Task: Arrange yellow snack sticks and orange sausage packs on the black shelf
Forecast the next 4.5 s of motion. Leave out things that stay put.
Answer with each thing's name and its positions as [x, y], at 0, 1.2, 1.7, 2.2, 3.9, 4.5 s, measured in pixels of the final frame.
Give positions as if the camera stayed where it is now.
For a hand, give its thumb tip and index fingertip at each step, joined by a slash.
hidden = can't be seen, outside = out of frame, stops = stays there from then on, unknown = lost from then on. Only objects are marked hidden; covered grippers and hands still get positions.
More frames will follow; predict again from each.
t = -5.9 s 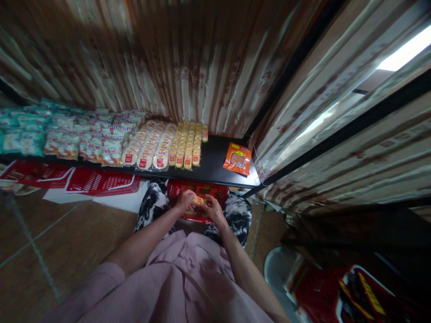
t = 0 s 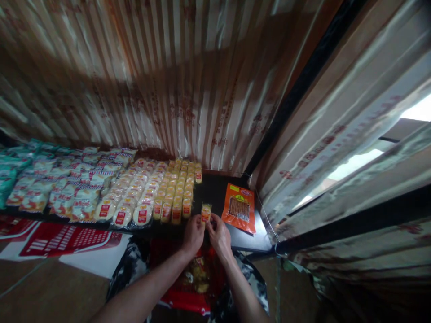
yellow snack stick pack with red label: [206, 214] [203, 188] [202, 183] [199, 182] stops
left hand: [202, 224]/[205, 219] [204, 195]/[208, 195] [203, 190]/[207, 189] [202, 188]/[204, 185] [203, 192]/[205, 187] [205, 204]/[205, 198]
right hand: [209, 221]/[208, 216] [205, 194]/[204, 190] [205, 190]/[203, 184] [202, 187]/[201, 181] [203, 188]/[203, 182] [206, 199]/[204, 193]

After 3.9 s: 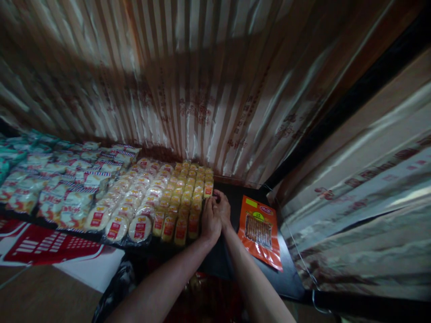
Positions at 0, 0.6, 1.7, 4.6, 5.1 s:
left hand: [214, 205]/[216, 199] [216, 223]/[216, 214] outside/[206, 319] unknown
right hand: [214, 199]/[214, 192] [217, 215]/[215, 206] [201, 317]/[194, 306] [186, 316]/[181, 308] [187, 318]/[184, 310]

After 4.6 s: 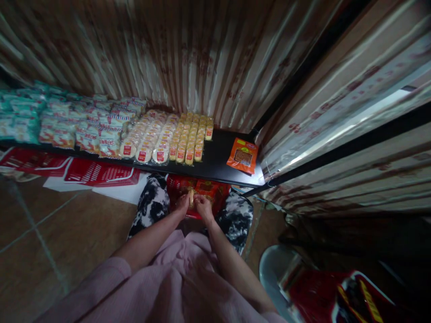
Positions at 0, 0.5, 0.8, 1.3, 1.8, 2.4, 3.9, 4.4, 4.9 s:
yellow snack stick pack with red label: [191, 197] [194, 199] [195, 200] [194, 201] [197, 197] [204, 197] [206, 191] [204, 187] [209, 179]
right hand: [196, 200]/[193, 198] [198, 198]/[195, 197] [199, 199]/[198, 195] [200, 201]/[199, 193] [205, 198]/[206, 199] [209, 198]/[205, 200] [207, 197]/[209, 197] [206, 196]/[207, 195] [209, 189]/[212, 185]

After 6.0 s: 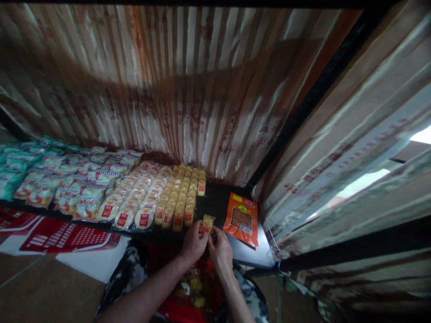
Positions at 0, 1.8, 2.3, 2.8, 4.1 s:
yellow snack stick pack with red label: [207, 224] hidden [202, 193] stops

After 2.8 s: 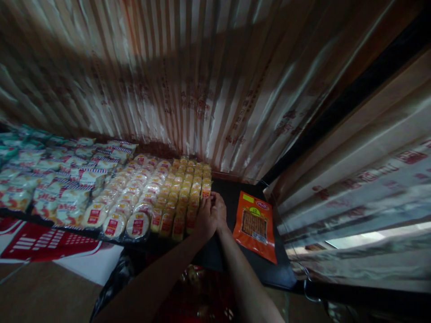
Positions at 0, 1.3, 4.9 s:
right hand: [211, 202]/[209, 195] [214, 206]/[212, 195] [194, 294]/[187, 286]

